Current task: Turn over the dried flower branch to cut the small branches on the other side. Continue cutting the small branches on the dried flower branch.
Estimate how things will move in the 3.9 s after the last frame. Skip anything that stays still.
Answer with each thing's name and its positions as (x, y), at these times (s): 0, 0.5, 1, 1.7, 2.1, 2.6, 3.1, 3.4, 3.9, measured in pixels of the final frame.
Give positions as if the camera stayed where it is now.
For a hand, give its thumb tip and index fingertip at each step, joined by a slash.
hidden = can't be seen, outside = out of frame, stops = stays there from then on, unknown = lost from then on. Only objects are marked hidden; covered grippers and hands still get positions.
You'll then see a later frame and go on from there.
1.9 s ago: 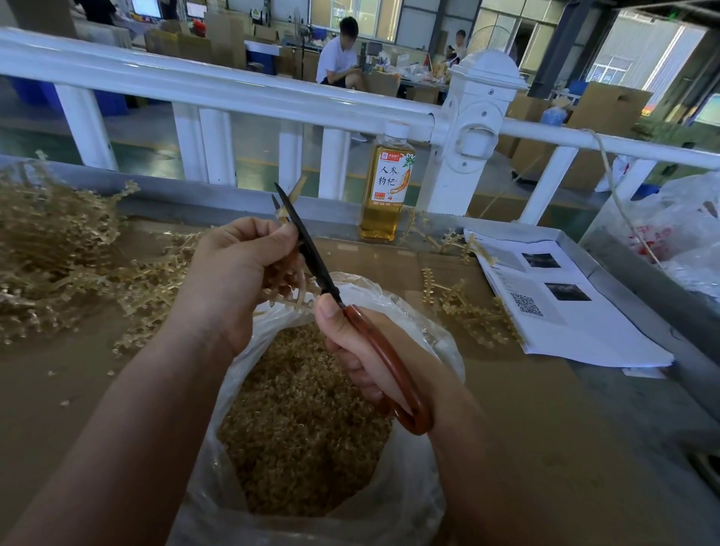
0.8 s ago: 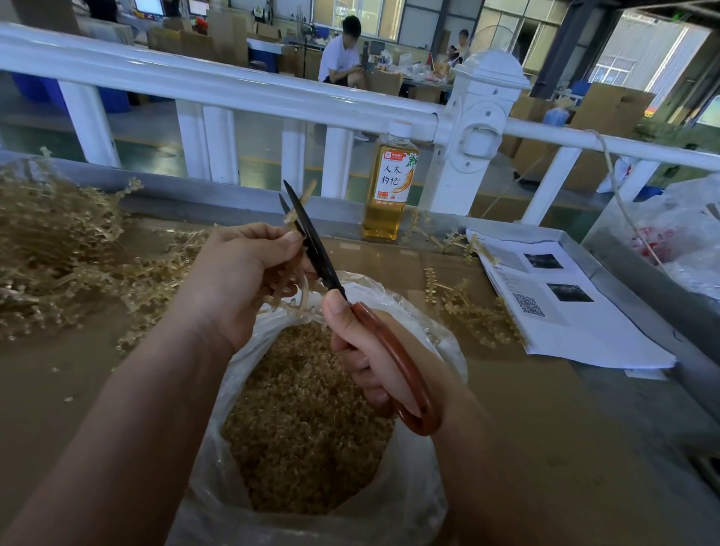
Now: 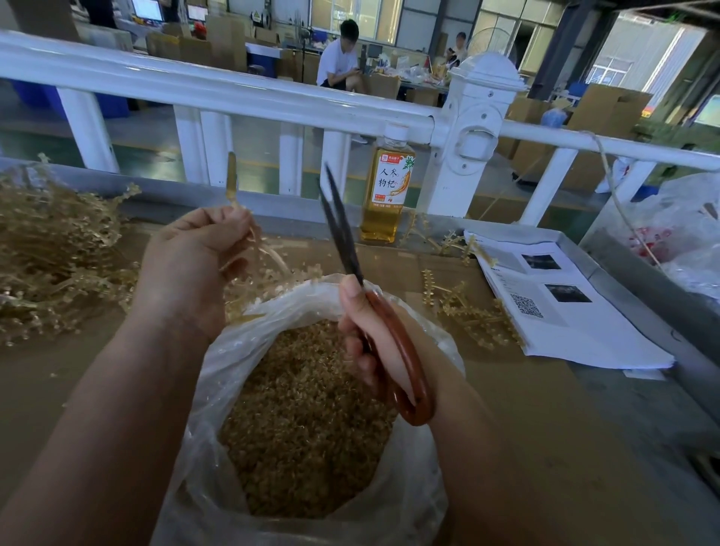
red-handled scissors: (360, 281) (389, 276) (415, 272) (431, 267) (435, 266) (453, 263) (447, 265) (403, 278) (412, 273)
golden dried flower branch: (248, 231) (312, 267) (336, 268) (350, 262) (353, 260) (362, 259) (361, 270) (348, 261) (315, 221)
left hand: (247, 214)/(242, 219) (312, 250)/(314, 247) (318, 287)/(327, 262) (331, 297)/(332, 289) (316, 303)/(329, 289) (334, 305)/(340, 293) (369, 341)/(363, 325) (344, 277)/(355, 278) (291, 242)/(291, 244)
right hand: (342, 278)/(332, 319) (339, 280)/(327, 297) (349, 295)/(381, 285) (364, 280)/(397, 274) (366, 280)/(402, 273) (383, 276)/(418, 271) (376, 283)/(406, 280) (343, 289)/(352, 294) (374, 257)/(357, 280)

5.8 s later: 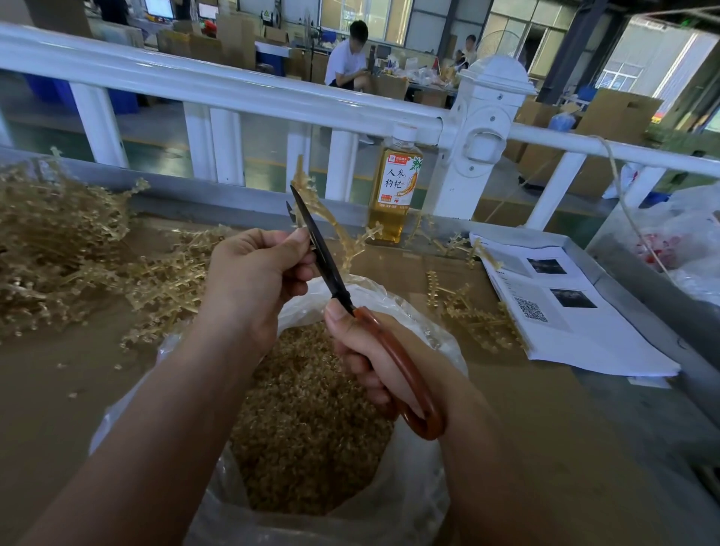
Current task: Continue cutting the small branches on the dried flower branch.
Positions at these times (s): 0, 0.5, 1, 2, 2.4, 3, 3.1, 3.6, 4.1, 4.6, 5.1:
red-handled scissors: (345, 302) (348, 302) (348, 301) (360, 295) (351, 296) (350, 295) (349, 295) (346, 297) (343, 304) (337, 316) (333, 319)
golden dried flower branch: (332, 229) (334, 228) (332, 224) (359, 232) (347, 232) (343, 237) (342, 237) (334, 240) (335, 244) (315, 251) (269, 230)
left hand: (306, 231)/(305, 244) (305, 233)/(308, 242) (305, 230)/(306, 240) (321, 241)/(328, 244) (311, 238)/(311, 241) (307, 233)/(315, 241) (310, 235)/(316, 244) (312, 238)/(310, 252) (304, 247)/(306, 251) (290, 255)/(291, 255) (253, 231)/(261, 234)
right hand: (312, 298)/(329, 349) (333, 303)/(339, 336) (330, 304)/(335, 331) (337, 285)/(340, 338) (321, 284)/(333, 338) (325, 294)/(327, 338) (319, 290)/(329, 337) (318, 292)/(333, 335) (317, 300)/(326, 356) (316, 319)/(326, 357) (315, 325)/(317, 353)

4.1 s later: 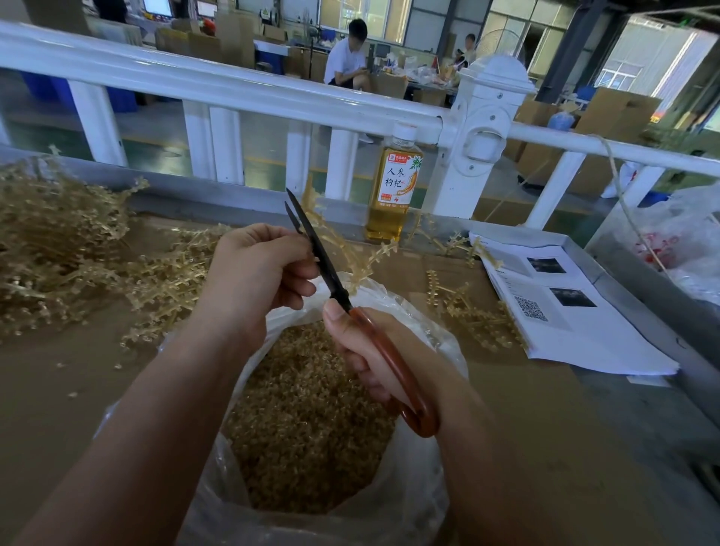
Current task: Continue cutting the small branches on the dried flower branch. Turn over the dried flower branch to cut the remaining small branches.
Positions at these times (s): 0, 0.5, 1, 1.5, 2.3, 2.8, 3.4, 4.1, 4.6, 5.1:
red-handled scissors: (343, 302) (338, 313) (334, 317) (364, 288) (408, 269) (448, 262) (435, 266) (425, 268) (414, 269) (398, 279)
golden dried flower branch: (335, 242) (315, 249) (270, 228) (323, 250) (359, 302) (383, 300) (370, 263) (371, 262) (373, 267) (359, 270)
left hand: (304, 245)/(307, 249) (290, 253)/(292, 253) (254, 229)/(262, 232) (303, 256)/(311, 261) (355, 293)/(354, 303) (359, 305)/(360, 305) (366, 277)/(367, 281) (368, 283)/(365, 287) (366, 287)/(366, 289) (365, 298)/(368, 310)
right hand: (318, 297)/(326, 353) (317, 317)/(326, 355) (315, 322)/(318, 351) (340, 283)/(346, 335) (347, 297)/(373, 282) (391, 279)/(413, 276) (360, 284)/(376, 274) (348, 289)/(384, 280) (350, 284)/(373, 289) (371, 275)/(377, 280)

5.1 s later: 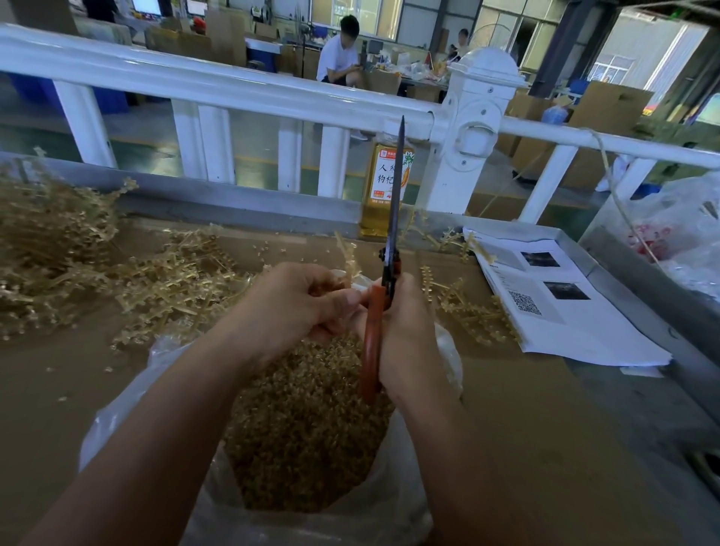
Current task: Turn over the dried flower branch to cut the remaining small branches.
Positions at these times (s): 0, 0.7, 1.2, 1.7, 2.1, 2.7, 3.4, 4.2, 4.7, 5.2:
red-handled scissors: (389, 276) (410, 257) (421, 257) (426, 262) (414, 263) (331, 296) (337, 304) (337, 300) stops
golden dried flower branch: (350, 268) (333, 240) (359, 250) (343, 253) (329, 249) (272, 219) (286, 221) (278, 222) stops
left hand: (357, 295)/(360, 308) (332, 248)/(345, 278) (355, 264)/(353, 291) (349, 270)/(345, 285) (334, 254)/(342, 266) (283, 223)/(287, 234) (301, 238)/(297, 245) (294, 238)/(292, 243) stops
right hand: (363, 272)/(368, 277) (350, 280)/(367, 279) (350, 274)/(383, 272) (362, 285)/(383, 273) (348, 264)/(373, 277) (305, 290)/(314, 333) (309, 297)/(325, 334) (323, 305)/(329, 327) (316, 288)/(329, 324) (332, 304)/(334, 325)

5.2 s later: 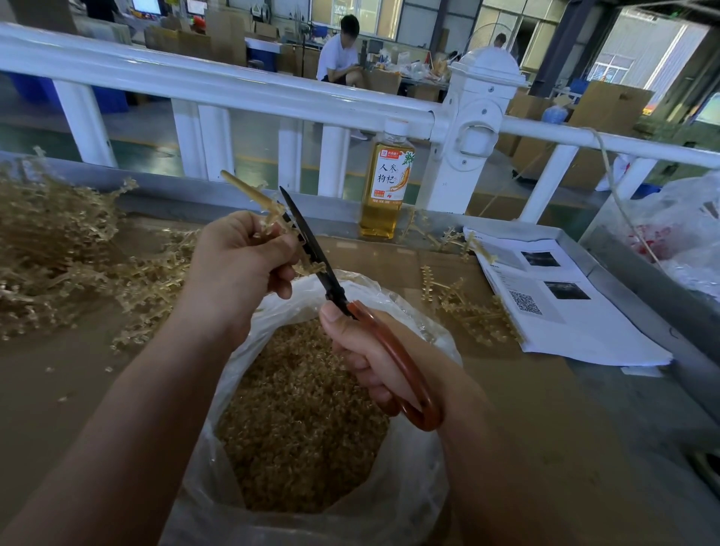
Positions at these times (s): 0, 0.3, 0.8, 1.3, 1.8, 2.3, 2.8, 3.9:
red-handled scissors: (339, 298) (338, 299) (348, 303) (349, 291) (353, 288) (347, 292) (345, 296) (341, 292)
golden dried flower branch: (279, 221) (275, 219) (284, 224) (299, 222) (296, 225) (290, 230) (291, 246) (295, 256)
left hand: (293, 238)/(290, 242) (289, 237)/(285, 242) (290, 246)/(307, 260) (311, 251)/(325, 265) (314, 251)/(327, 262) (306, 252)/(317, 258) (299, 241)/(315, 252) (302, 237)/(317, 253)
right hand: (331, 307)/(333, 329) (326, 300)/(329, 327) (321, 297)/(339, 342) (320, 288)/(332, 339) (325, 284)/(330, 334) (324, 287)/(333, 337) (324, 297)/(322, 338) (313, 283)/(318, 333)

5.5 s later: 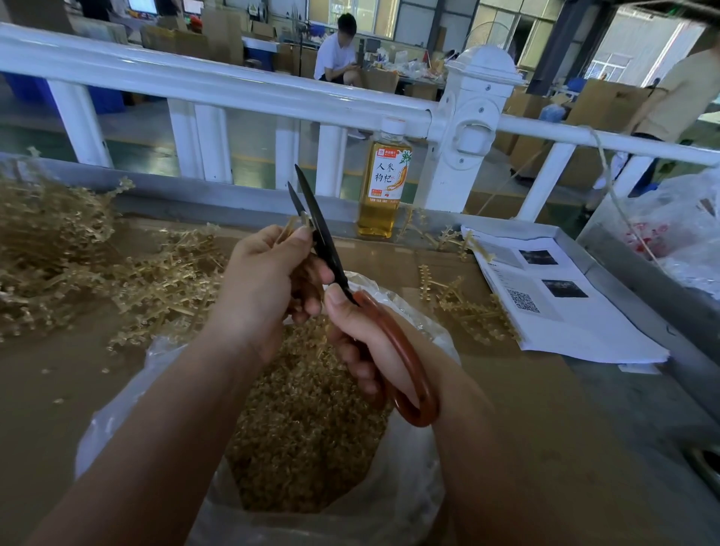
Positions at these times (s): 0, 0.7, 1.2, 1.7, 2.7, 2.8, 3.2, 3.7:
left hand: (306, 226)/(320, 251) (309, 227)/(323, 249) (311, 228)/(322, 247) (305, 230)/(314, 242) (314, 233)/(319, 244) (319, 236)/(325, 251) stops

